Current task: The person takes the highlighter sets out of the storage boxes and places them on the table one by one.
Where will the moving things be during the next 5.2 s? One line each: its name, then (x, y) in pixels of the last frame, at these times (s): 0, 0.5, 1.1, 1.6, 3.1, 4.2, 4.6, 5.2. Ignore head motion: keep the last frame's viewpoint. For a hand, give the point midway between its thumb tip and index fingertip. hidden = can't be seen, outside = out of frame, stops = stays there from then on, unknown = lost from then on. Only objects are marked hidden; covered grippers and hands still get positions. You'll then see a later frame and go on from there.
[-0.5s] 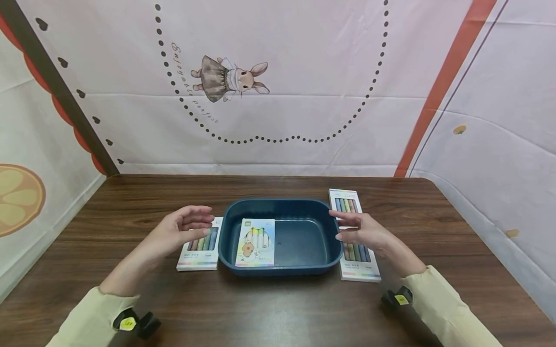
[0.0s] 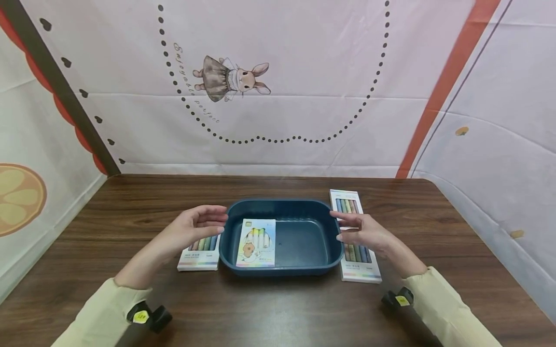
light blue highlighter box with cartoon picture: (257, 242) (257, 242) (257, 242) (257, 242) (263, 244) (284, 243) (287, 243) (293, 244)
left hand: (220, 220) (233, 221) (247, 226) (251, 231) (255, 244) (269, 249) (270, 250) (276, 247)

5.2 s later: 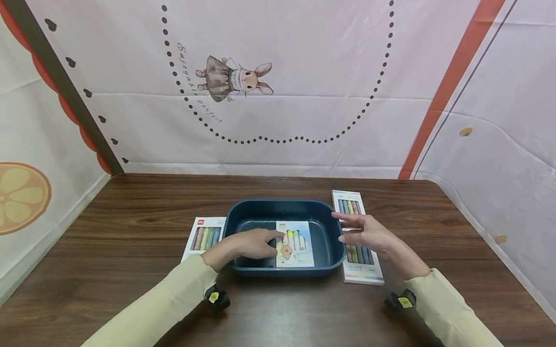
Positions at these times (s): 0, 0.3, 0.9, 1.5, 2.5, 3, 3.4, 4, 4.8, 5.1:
light blue highlighter box with cartoon picture: (295, 244) (301, 244) (310, 243) (310, 240) (306, 238) (304, 239) (302, 236) (299, 232) (289, 227) (285, 226)
left hand: (277, 247) (284, 247) (293, 246) (297, 234) (298, 236) (295, 238) (291, 233) (285, 228) (273, 225) (268, 225)

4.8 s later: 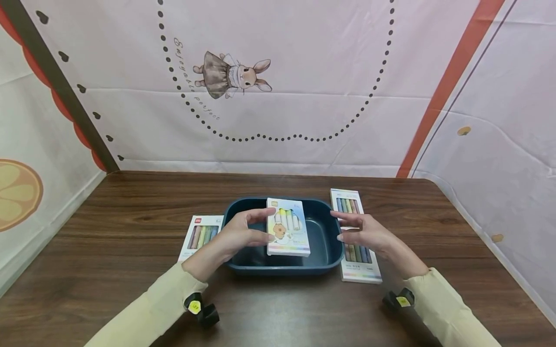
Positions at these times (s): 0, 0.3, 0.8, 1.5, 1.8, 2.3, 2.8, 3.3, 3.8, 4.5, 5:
light blue highlighter box with cartoon picture: (288, 227) (283, 226) (274, 222) (260, 218) (252, 217) (241, 217) (226, 218) (211, 219) (197, 220) (179, 220) (168, 221)
left hand: (271, 224) (267, 224) (257, 220) (241, 217) (234, 217) (222, 217) (207, 217) (192, 217) (178, 216) (160, 218) (148, 218)

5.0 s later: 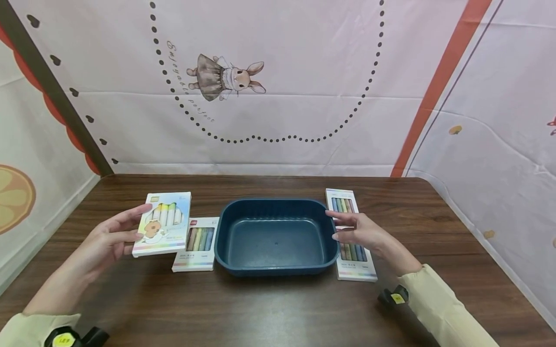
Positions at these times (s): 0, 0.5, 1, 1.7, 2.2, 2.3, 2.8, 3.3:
light blue highlighter box with cartoon picture: (163, 224) (152, 226) (147, 229) (146, 235) (148, 238) stops
left hand: (142, 221) (131, 222) (125, 225) (127, 231) (133, 232) stops

